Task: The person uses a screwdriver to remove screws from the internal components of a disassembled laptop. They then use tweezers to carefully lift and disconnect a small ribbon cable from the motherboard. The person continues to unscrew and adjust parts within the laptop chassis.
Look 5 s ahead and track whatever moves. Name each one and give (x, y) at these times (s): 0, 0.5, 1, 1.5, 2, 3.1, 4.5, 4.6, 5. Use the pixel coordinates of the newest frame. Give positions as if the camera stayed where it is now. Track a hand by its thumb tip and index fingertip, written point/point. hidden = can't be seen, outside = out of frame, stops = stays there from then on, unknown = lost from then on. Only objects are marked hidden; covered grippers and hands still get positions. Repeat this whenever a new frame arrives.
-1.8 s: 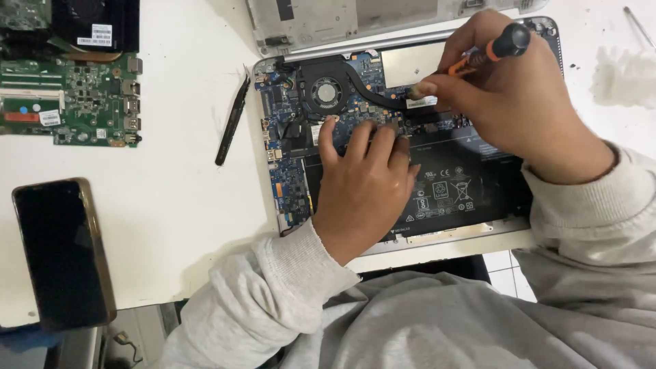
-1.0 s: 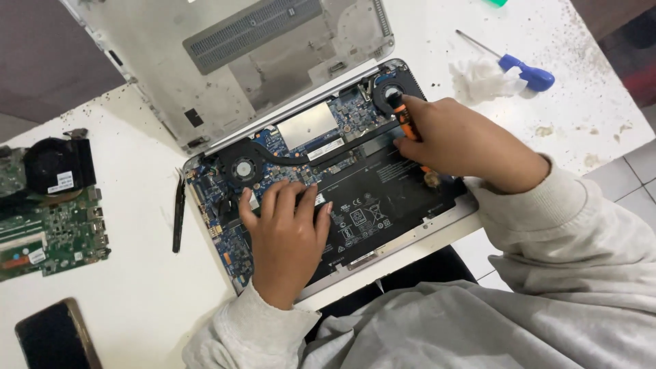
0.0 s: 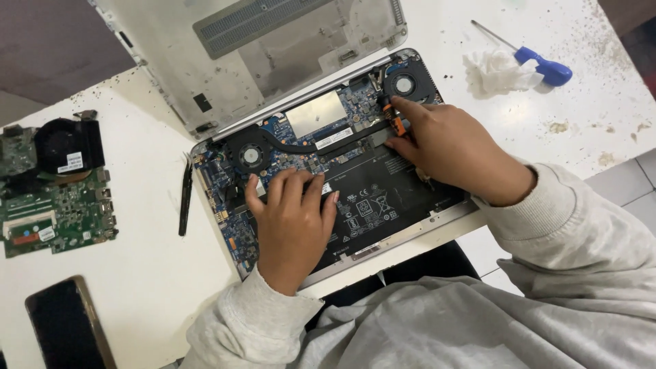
orange and black screwdriver: (403, 135) (409, 126) (391, 145) (381, 156) stops
black curved tweezers: (186, 196) (186, 196) (186, 196) (186, 196) (188, 184) (359, 180) (404, 99) (403, 98) (401, 114)
left hand: (335, 192)/(322, 178) (335, 196)/(321, 182) (333, 197)/(320, 185) (271, 216)/(255, 204) (189, 202)/(184, 209) (358, 199)/(354, 202) (329, 183)/(327, 176) stops
right hand: (398, 141)/(395, 99) (406, 129)/(406, 122) (389, 148)/(379, 124) (407, 125)/(403, 94) (389, 173)/(387, 149) (364, 198)/(370, 186) (407, 101)/(404, 93) (414, 99)/(405, 92) (407, 121)/(407, 109)

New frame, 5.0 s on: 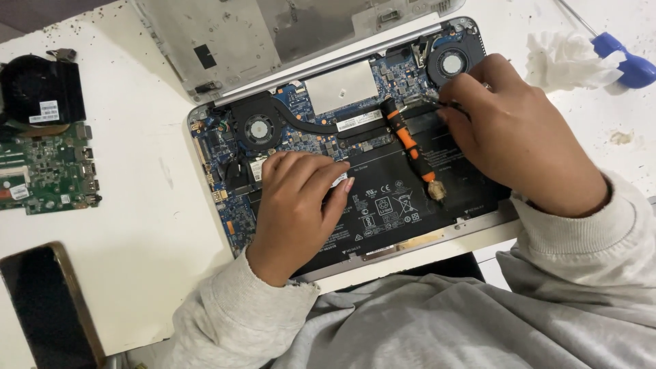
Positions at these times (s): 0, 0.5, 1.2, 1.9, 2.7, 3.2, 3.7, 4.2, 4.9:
black curved tweezers: (443, 103) (472, 88) (470, 87) (467, 86) (457, 92) hidden hidden hidden hidden
right hand: (448, 112)/(452, 97) (484, 96)/(484, 82) (515, 111)/(497, 122) (478, 92)/(478, 80) (476, 82)/(478, 106) (473, 82)/(478, 113) (475, 83)/(478, 110) (468, 83)/(477, 108) (483, 76)/(483, 106)

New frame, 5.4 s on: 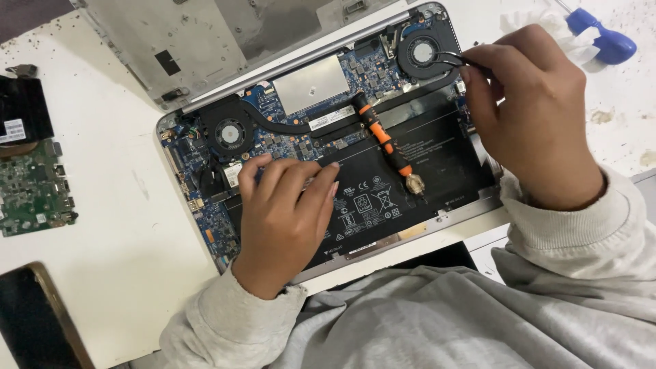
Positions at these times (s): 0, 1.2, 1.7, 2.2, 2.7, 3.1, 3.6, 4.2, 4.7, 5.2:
orange and black screwdriver: (386, 145) (287, 178) (240, 178) (237, 188) (239, 194) (240, 198) (240, 199) (214, 202) (205, 200) (214, 210)
black curved tweezers: (476, 66) (471, 58) (422, 48) (413, 52) (412, 59) (409, 58) (406, 60) (367, 111) (337, 133) (322, 132)
left hand: (333, 179)/(335, 171) (279, 192)/(282, 177) (225, 193)/(204, 174) (224, 202)/(204, 190) (229, 207)/(210, 197) (232, 213)/(210, 201) (234, 214)/(212, 202) (199, 213)/(177, 202) (184, 208)/(167, 196) (196, 218)/(185, 208)
right hand: (472, 65)/(469, 56) (468, 62)/(465, 43) (424, 53)/(419, 42) (414, 59)/(408, 44) (421, 63)/(440, 75) (431, 57)/(438, 81) (420, 57)/(428, 72) (366, 116)/(363, 103) (345, 140)/(352, 133) (331, 138)/(332, 129)

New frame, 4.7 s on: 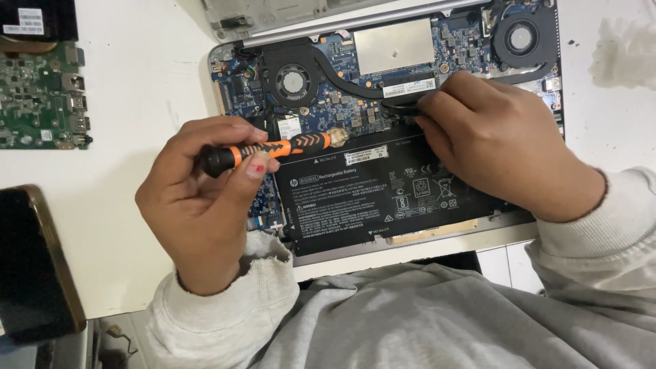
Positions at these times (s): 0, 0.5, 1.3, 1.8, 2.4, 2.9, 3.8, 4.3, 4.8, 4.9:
orange and black screwdriver: (279, 149) (288, 163) (301, 179) stops
black curved tweezers: (416, 107) (405, 101) (338, 94) (336, 101) (339, 104) (331, 104) stops
left hand: (261, 152)/(244, 134) (274, 166)/(265, 152) (292, 184)/(284, 175) stops
right hand: (423, 116)/(434, 110) (415, 110)/(416, 101) (368, 93)/(372, 112) (362, 98)/(368, 118) (359, 98)/(368, 116) (347, 101)/(351, 104) (342, 102)/(348, 103) (344, 102)/(346, 105) (350, 95)/(360, 112) (341, 97)/(357, 110)

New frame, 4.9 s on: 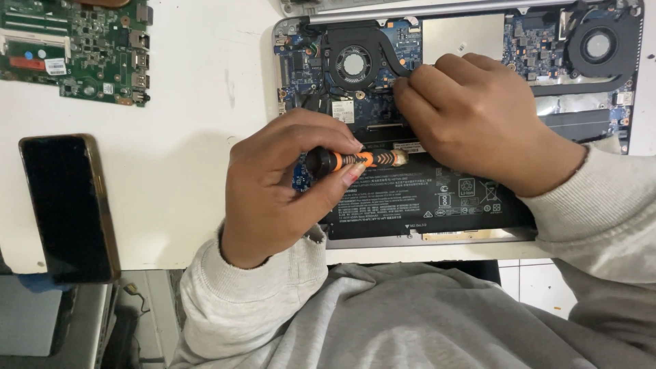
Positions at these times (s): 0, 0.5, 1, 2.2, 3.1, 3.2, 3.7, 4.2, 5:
orange and black screwdriver: (365, 159) (363, 159) (372, 181) (382, 185) (381, 176) (380, 175) (383, 184) (385, 194) (387, 193)
black curved tweezers: (390, 89) (391, 90) (414, 98) (375, 101) (379, 104) stops
left hand: (357, 163)/(352, 150) (357, 163)/(352, 151) (362, 202)/(351, 189) (381, 201)/(378, 186) (379, 184)/(380, 177) (379, 184)/(381, 175) (383, 199)/(384, 181) (382, 210)/(387, 194) (384, 212)/(389, 197)
right hand: (403, 82)/(417, 98) (413, 85)/(415, 95) (425, 91)/(446, 112) (407, 106)/(409, 125) (392, 115)/(391, 105) (394, 113)/(392, 105) (398, 105)/(391, 114) (388, 113)/(397, 128) (390, 115)/(403, 123)

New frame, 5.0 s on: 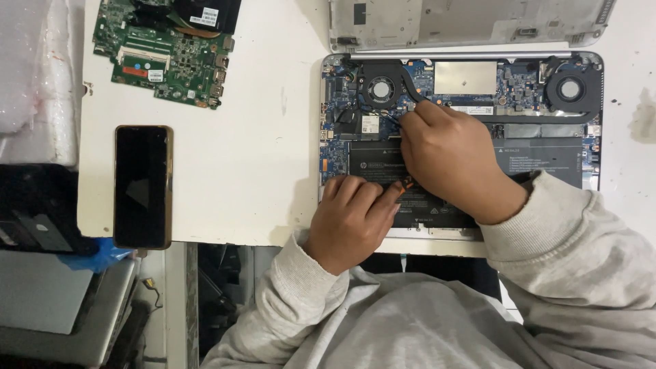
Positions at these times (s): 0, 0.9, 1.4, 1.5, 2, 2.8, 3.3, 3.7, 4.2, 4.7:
black curved tweezers: (397, 122) (395, 122) (417, 95) (418, 101) (464, 95) (398, 112) (395, 113) (395, 112) (394, 114) (490, 120)
left hand: (396, 204)/(401, 190) (394, 202)/(399, 188) (395, 198)/(397, 182) (392, 194)/(394, 184) (384, 191)/(390, 184) (393, 199)/(396, 195) (393, 197)/(395, 194) (394, 198)/(395, 193) (395, 197)/(394, 192) (371, 189)/(385, 182)
right hand: (405, 128)/(415, 136) (402, 124)/(405, 124) (413, 100)/(421, 89) (414, 103)/(418, 90) (457, 98)/(463, 91) (429, 120)/(410, 118) (425, 115)/(415, 128) (428, 120)/(408, 122) (423, 122)/(405, 121) (490, 123)/(489, 110)

